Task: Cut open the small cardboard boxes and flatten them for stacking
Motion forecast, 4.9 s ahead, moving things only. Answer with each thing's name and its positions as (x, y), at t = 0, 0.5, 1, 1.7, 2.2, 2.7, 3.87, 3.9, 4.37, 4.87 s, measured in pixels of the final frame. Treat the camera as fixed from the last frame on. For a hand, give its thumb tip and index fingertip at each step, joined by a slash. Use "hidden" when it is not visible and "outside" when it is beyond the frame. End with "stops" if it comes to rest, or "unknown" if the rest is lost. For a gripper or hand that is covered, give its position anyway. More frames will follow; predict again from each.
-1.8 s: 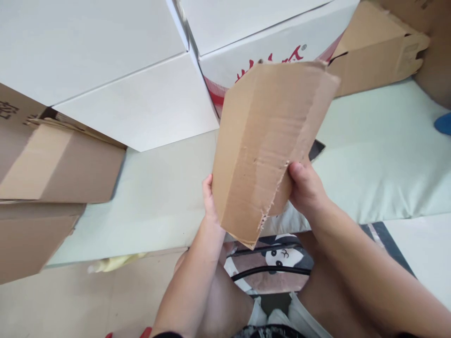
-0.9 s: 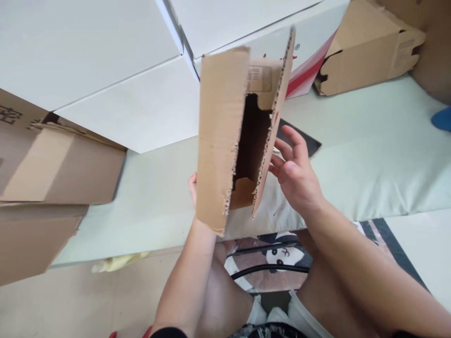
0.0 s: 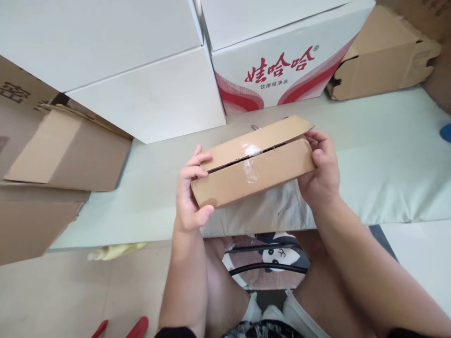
small brown cardboard box with clear tape: (252, 167) (252, 167) (245, 177) (240, 176) (244, 174) (244, 169) (251, 165) (250, 163) (244, 158) (250, 167)
left hand: (218, 207)/(205, 180) (191, 203)/(200, 178) (191, 186)/(189, 165) (201, 182)/(193, 171) (197, 204)/(202, 173) (206, 181)/(202, 169) (213, 182)/(206, 173) (211, 181)/(204, 171) (205, 179)/(183, 161) (212, 192)/(219, 182)
right hand: (315, 148)/(305, 135) (310, 163)/(302, 143) unknown

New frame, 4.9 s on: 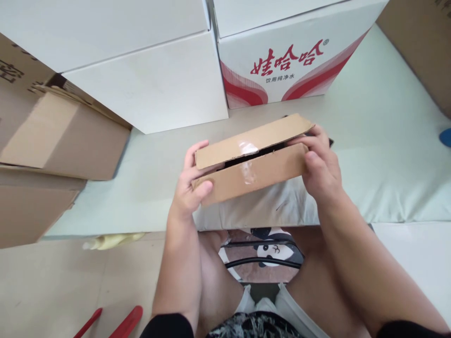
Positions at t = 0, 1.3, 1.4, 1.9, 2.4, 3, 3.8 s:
small brown cardboard box with clear tape: (252, 160) (250, 149) (241, 146) (227, 159) (251, 144) (260, 131) (287, 123)
left hand: (212, 183)/(219, 174) (218, 191)/(183, 166) (209, 184)/(181, 161) (179, 154)/(189, 153) (188, 152)/(183, 146) (226, 176)/(211, 148) (253, 188)/(256, 161)
right hand: (302, 150)/(286, 142) (358, 148)/(324, 122) (333, 146)/(319, 125) (279, 173)/(269, 145) (279, 156)/(283, 135) unknown

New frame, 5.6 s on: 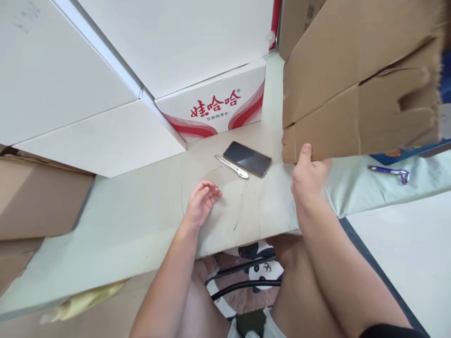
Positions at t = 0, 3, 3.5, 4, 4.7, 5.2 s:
small brown cardboard box with clear tape: (363, 84) hidden (226, 122) stops
small plain brown cardboard box: (42, 197) (145, 190) (191, 196) (182, 228) (184, 207) (185, 205)
right hand: (310, 142)/(301, 143) (113, 196)/(93, 202) (209, 230)/(202, 237) (205, 265)/(192, 291) (212, 233)/(191, 237) (198, 245)/(190, 230)

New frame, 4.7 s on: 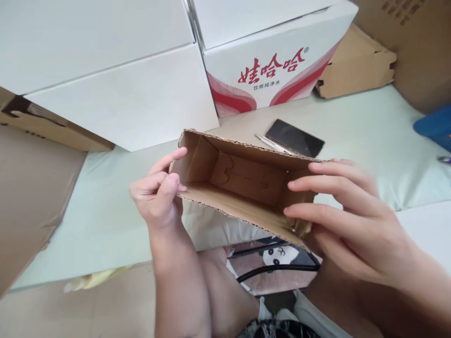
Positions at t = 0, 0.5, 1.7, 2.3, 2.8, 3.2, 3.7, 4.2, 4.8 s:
left hand: (177, 174)/(184, 189) (183, 170)/(169, 162) (188, 164)/(198, 171) (187, 164)/(196, 172) (186, 163)/(197, 172) stops
right hand: (315, 214)/(289, 217) (294, 226)/(284, 208) (296, 222)/(280, 206) stops

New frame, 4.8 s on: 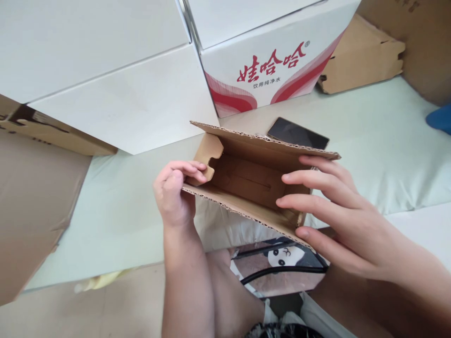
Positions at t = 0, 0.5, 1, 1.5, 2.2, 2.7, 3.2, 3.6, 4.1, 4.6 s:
small plain brown cardboard box: (252, 181) (252, 181) (252, 181) (252, 181) (251, 181) (252, 177) (262, 158) (252, 172) (246, 180) (236, 193)
left hand: (180, 167)/(193, 177) (180, 166)/(192, 177) (179, 166)/(191, 177) (179, 166)/(191, 177) (180, 167)/(194, 176) (184, 173)/(194, 165) (212, 166)/(198, 149) (197, 168)/(194, 151) (208, 162)/(188, 147) (207, 164)/(212, 155)
right hand: (297, 223)/(280, 210) (297, 223)/(280, 210) (295, 223)/(280, 208) (297, 222)/(281, 209) (284, 212)/(263, 198) (293, 206)/(269, 201) (318, 182)/(309, 141) (280, 214)/(261, 202) (321, 193)/(318, 171) (279, 230)/(254, 212)

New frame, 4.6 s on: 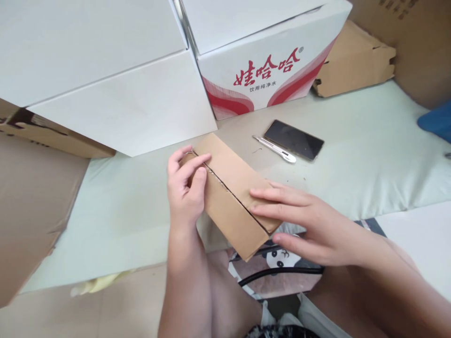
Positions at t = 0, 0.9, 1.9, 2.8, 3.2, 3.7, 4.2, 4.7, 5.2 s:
small plain brown cardboard box: (233, 195) (238, 196) (243, 197) (248, 204) (251, 204) stops
white utility knife: (276, 150) (269, 156) (300, 143) (292, 168) (348, 176) (314, 199) (355, 208) (338, 196) (329, 196)
right hand: (273, 231)/(249, 214) (274, 179)/(273, 175) (288, 181)/(281, 179) (287, 187)/(290, 184) (369, 182)/(355, 171) (320, 196)/(310, 200) (404, 199)/(387, 217) (370, 193)/(359, 199) (345, 193)/(336, 199)

